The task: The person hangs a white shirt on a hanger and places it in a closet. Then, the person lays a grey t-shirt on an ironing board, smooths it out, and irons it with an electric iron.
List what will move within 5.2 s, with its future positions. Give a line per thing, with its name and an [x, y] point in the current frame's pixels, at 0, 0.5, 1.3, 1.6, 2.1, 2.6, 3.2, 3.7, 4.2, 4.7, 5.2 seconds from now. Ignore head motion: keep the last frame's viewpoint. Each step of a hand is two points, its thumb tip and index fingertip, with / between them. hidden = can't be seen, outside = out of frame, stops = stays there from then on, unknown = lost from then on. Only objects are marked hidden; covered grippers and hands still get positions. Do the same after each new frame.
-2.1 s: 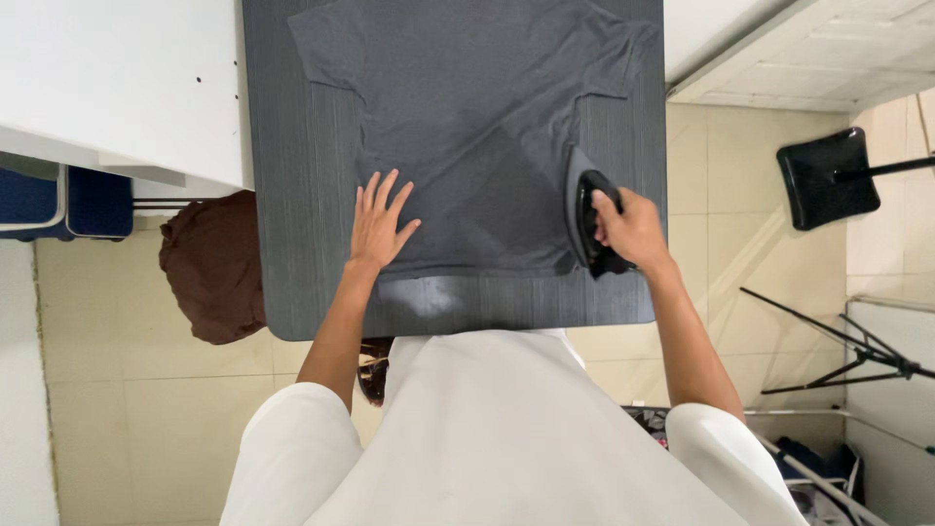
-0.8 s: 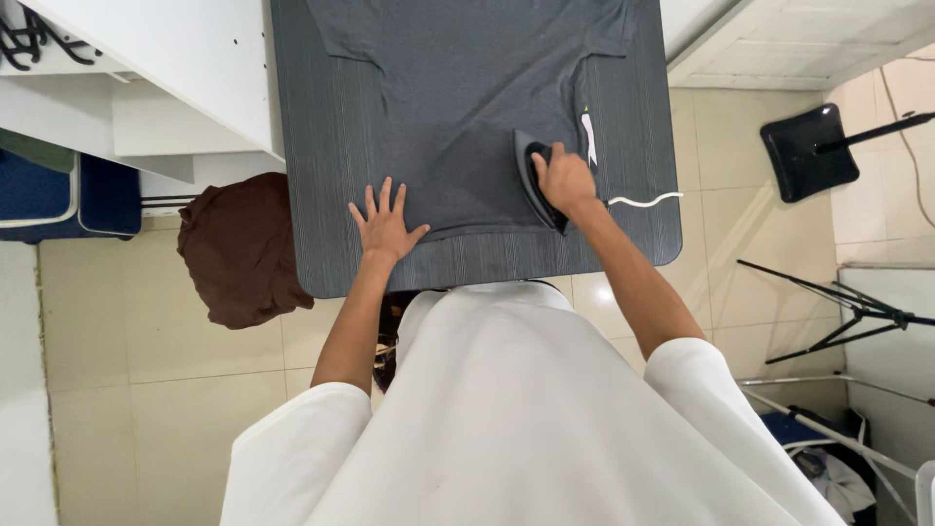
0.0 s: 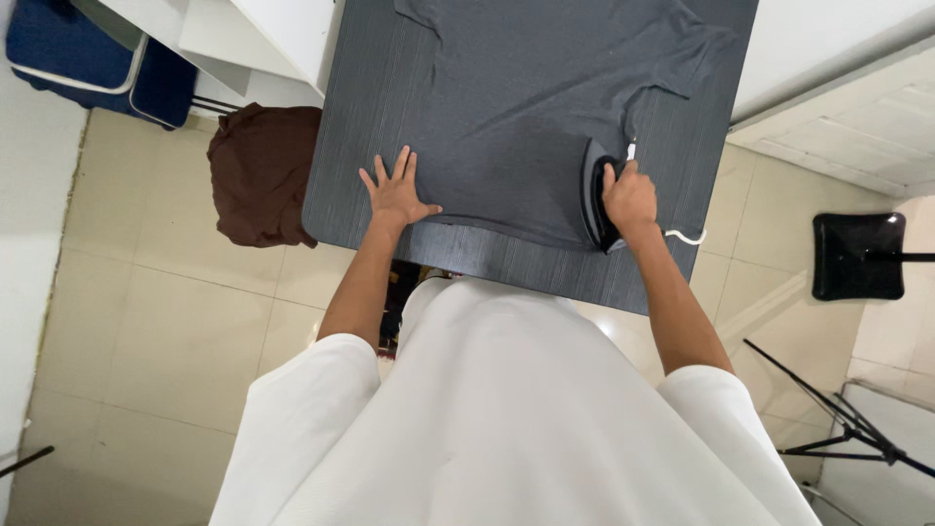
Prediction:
black and grey electric iron: [605, 194] [621, 200] [518, 168] [544, 153] [583, 200] [603, 235] [544, 207] [596, 217] [598, 232] [501, 221] [440, 128]
left hand: [440, 215]/[411, 153] [419, 198]/[413, 151] [417, 218]/[420, 137] [417, 218]/[421, 134] [405, 221]/[420, 136] [405, 221]/[418, 138] [429, 213]/[439, 189] [420, 208]/[427, 186] [405, 213]/[404, 196] [400, 203]/[403, 185] [403, 209]/[409, 155]
right hand: [611, 167]/[631, 174] [619, 169]/[643, 180] [514, 145]/[540, 152] [545, 127]/[568, 141] [586, 174]/[612, 188] [609, 214]/[633, 226] [543, 187]/[564, 193] [598, 193]/[618, 204] [601, 208]/[622, 219] [505, 202]/[517, 200] [443, 100]/[459, 109]

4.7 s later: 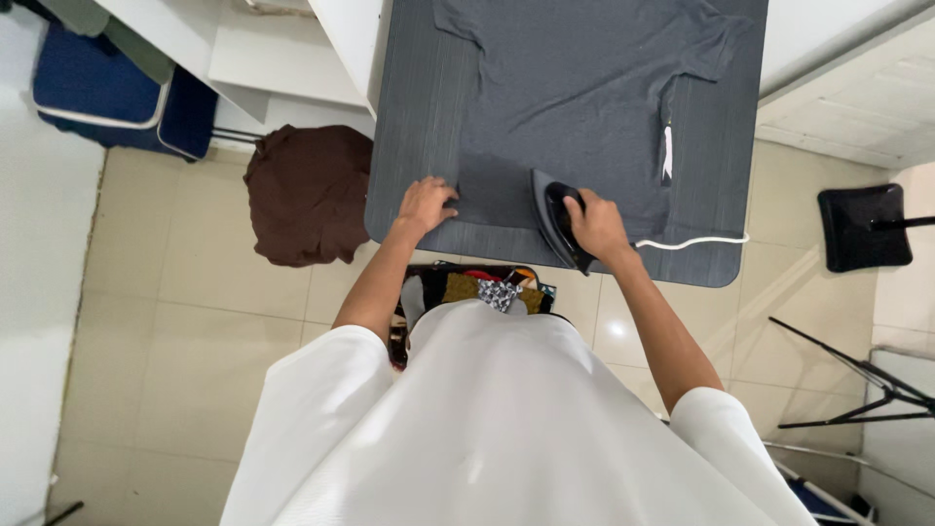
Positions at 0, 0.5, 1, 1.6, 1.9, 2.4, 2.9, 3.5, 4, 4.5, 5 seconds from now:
black and grey electric iron: [564, 219] [492, 137] [489, 164] [486, 160] [491, 149] [518, 169] [584, 168] [627, 163] [652, 162] [680, 157] [697, 166]
left hand: [454, 213]/[455, 195] [460, 217]/[464, 165] [454, 209]/[455, 156] [444, 215]/[458, 148] [456, 210]/[453, 156] [461, 220]/[463, 158] [467, 239]/[469, 174] [476, 241]/[478, 176] stops
right hand: [570, 199]/[577, 198] [496, 110]/[509, 118] [497, 141]/[510, 153] [493, 135]/[507, 140] [498, 125]/[514, 128] [520, 149]/[534, 145] [588, 140]/[601, 141] [633, 137]/[645, 140] [660, 137]/[671, 139] [690, 131]/[701, 138] [706, 140]/[716, 141]

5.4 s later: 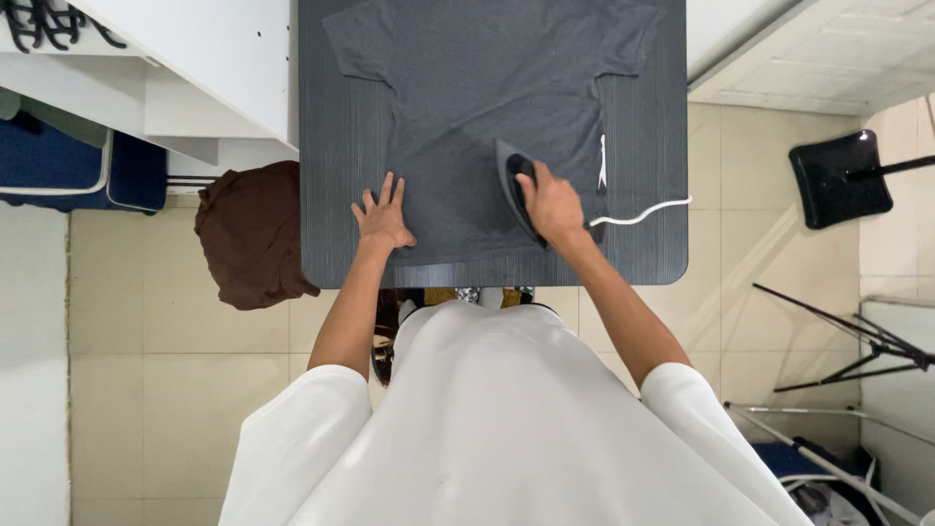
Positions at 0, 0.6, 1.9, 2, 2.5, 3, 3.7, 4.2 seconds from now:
black and grey electric iron: [523, 190] [589, 202] [562, 175] [571, 169] [572, 166] [541, 136] [411, 56] [425, 51]
left hand: [413, 248]/[400, 180] [409, 241]/[398, 177] [392, 250]/[389, 182] [392, 250]/[389, 182] [385, 238]/[380, 172] [394, 131]/[376, 100] [393, 124]/[370, 85] [375, 116]/[348, 76]
right hand: [524, 172]/[539, 163] [600, 182]/[615, 184] [568, 150]/[586, 145] [577, 144]/[593, 145] [581, 144]/[596, 144] [543, 114]/[559, 108] [408, 36]/[422, 19] [418, 31]/[434, 19]

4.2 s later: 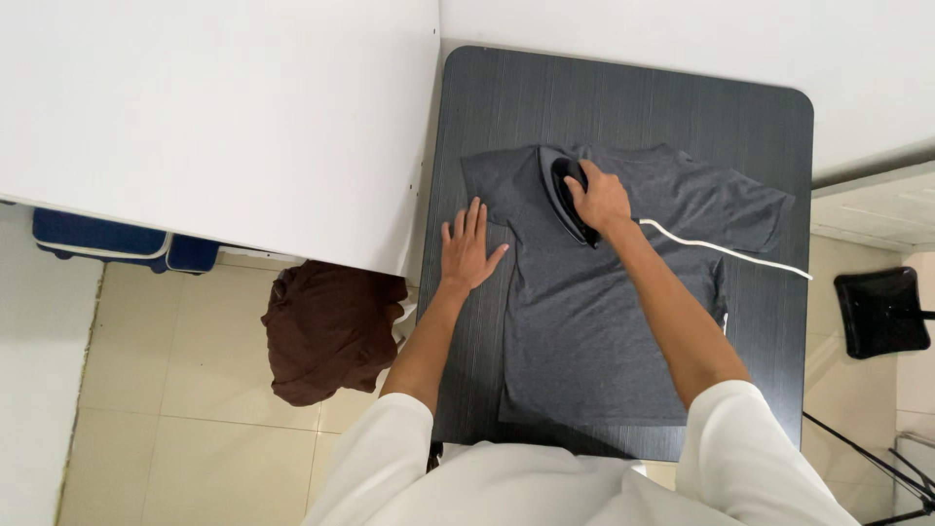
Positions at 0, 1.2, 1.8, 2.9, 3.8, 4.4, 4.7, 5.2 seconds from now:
black and grey electric iron: [570, 194] [518, 198] [557, 183] [595, 268] [624, 331] [587, 338] [648, 311] [697, 296]
left hand: [505, 247]/[480, 206] [496, 243]/[470, 205] [494, 242]/[467, 207] [531, 297]/[525, 255] [564, 335]/[542, 296] [556, 336]/[533, 302] stops
right hand: [568, 178]/[581, 163] [518, 184]/[524, 168] [556, 166]/[569, 149] [602, 255]/[620, 239] [625, 320]/[641, 300] [587, 331]/[599, 310] [651, 298]/[668, 283] [703, 281]/[723, 271]

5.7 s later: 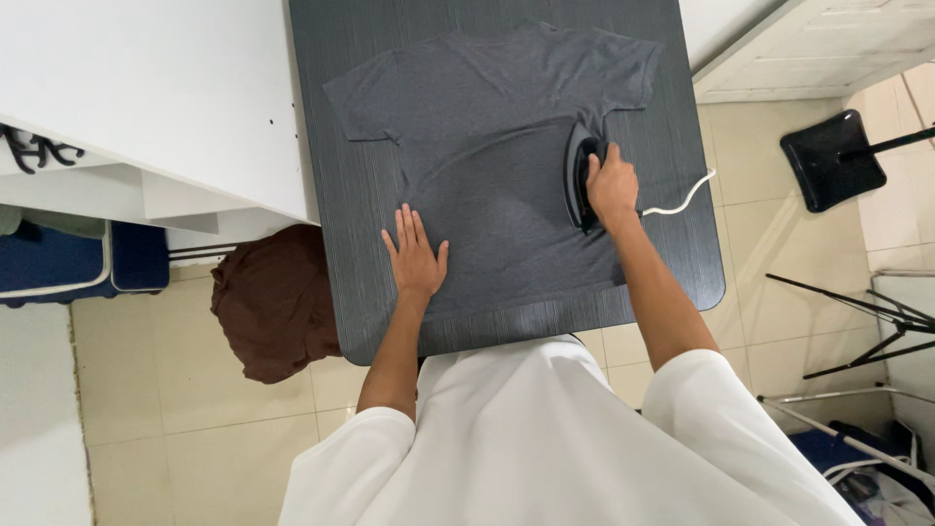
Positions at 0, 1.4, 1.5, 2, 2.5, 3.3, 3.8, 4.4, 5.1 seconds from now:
black and grey electric iron: [587, 177] [596, 253] [595, 260] [617, 289] [546, 296] [617, 297] [556, 300] [469, 252] [454, 232]
left hand: [446, 241]/[411, 213] [445, 295]/[414, 261] [447, 297]/[415, 263] [434, 331]/[419, 303] [433, 337]/[422, 315] [420, 343]/[415, 317] [405, 327]/[409, 290] [413, 309]/[401, 245] [424, 282]/[414, 238]
right hand: [593, 158]/[612, 152] [596, 233]/[616, 226] [597, 241]/[617, 232] [611, 270]/[628, 256] [543, 284]/[551, 260] [620, 282]/[629, 269] [552, 288]/[564, 285] [470, 236]/[488, 238] [451, 217]/[466, 205]

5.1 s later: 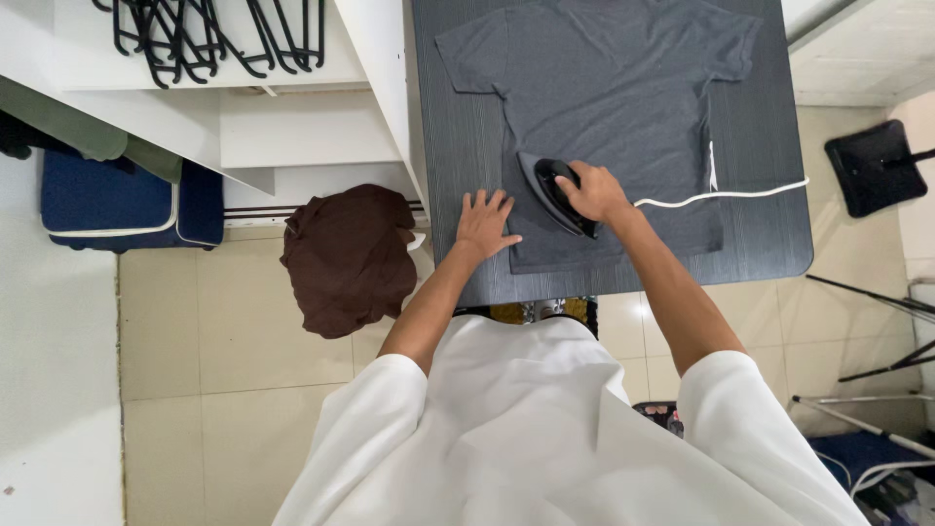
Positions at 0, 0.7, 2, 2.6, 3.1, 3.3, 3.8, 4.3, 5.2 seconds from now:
black and grey electric iron: [558, 194] [554, 142] [604, 146] [651, 166] [663, 177] [659, 180] [664, 198] [610, 231] [665, 277]
left hand: [519, 243]/[510, 200] [505, 243]/[498, 184] [508, 216]/[502, 149] [512, 221]/[491, 176] [528, 223]/[533, 166] [532, 220]/[535, 164] [537, 213]/[534, 171] [523, 264]/[507, 209] [504, 280]/[492, 222]
right hand: [560, 179]/[571, 170] [558, 121]/[570, 119] [611, 126]/[624, 128] [658, 147]/[672, 149] [670, 157]/[683, 161] [665, 163]/[680, 164] [668, 184]/[679, 184] [622, 217]/[634, 218] [680, 265]/[693, 275]

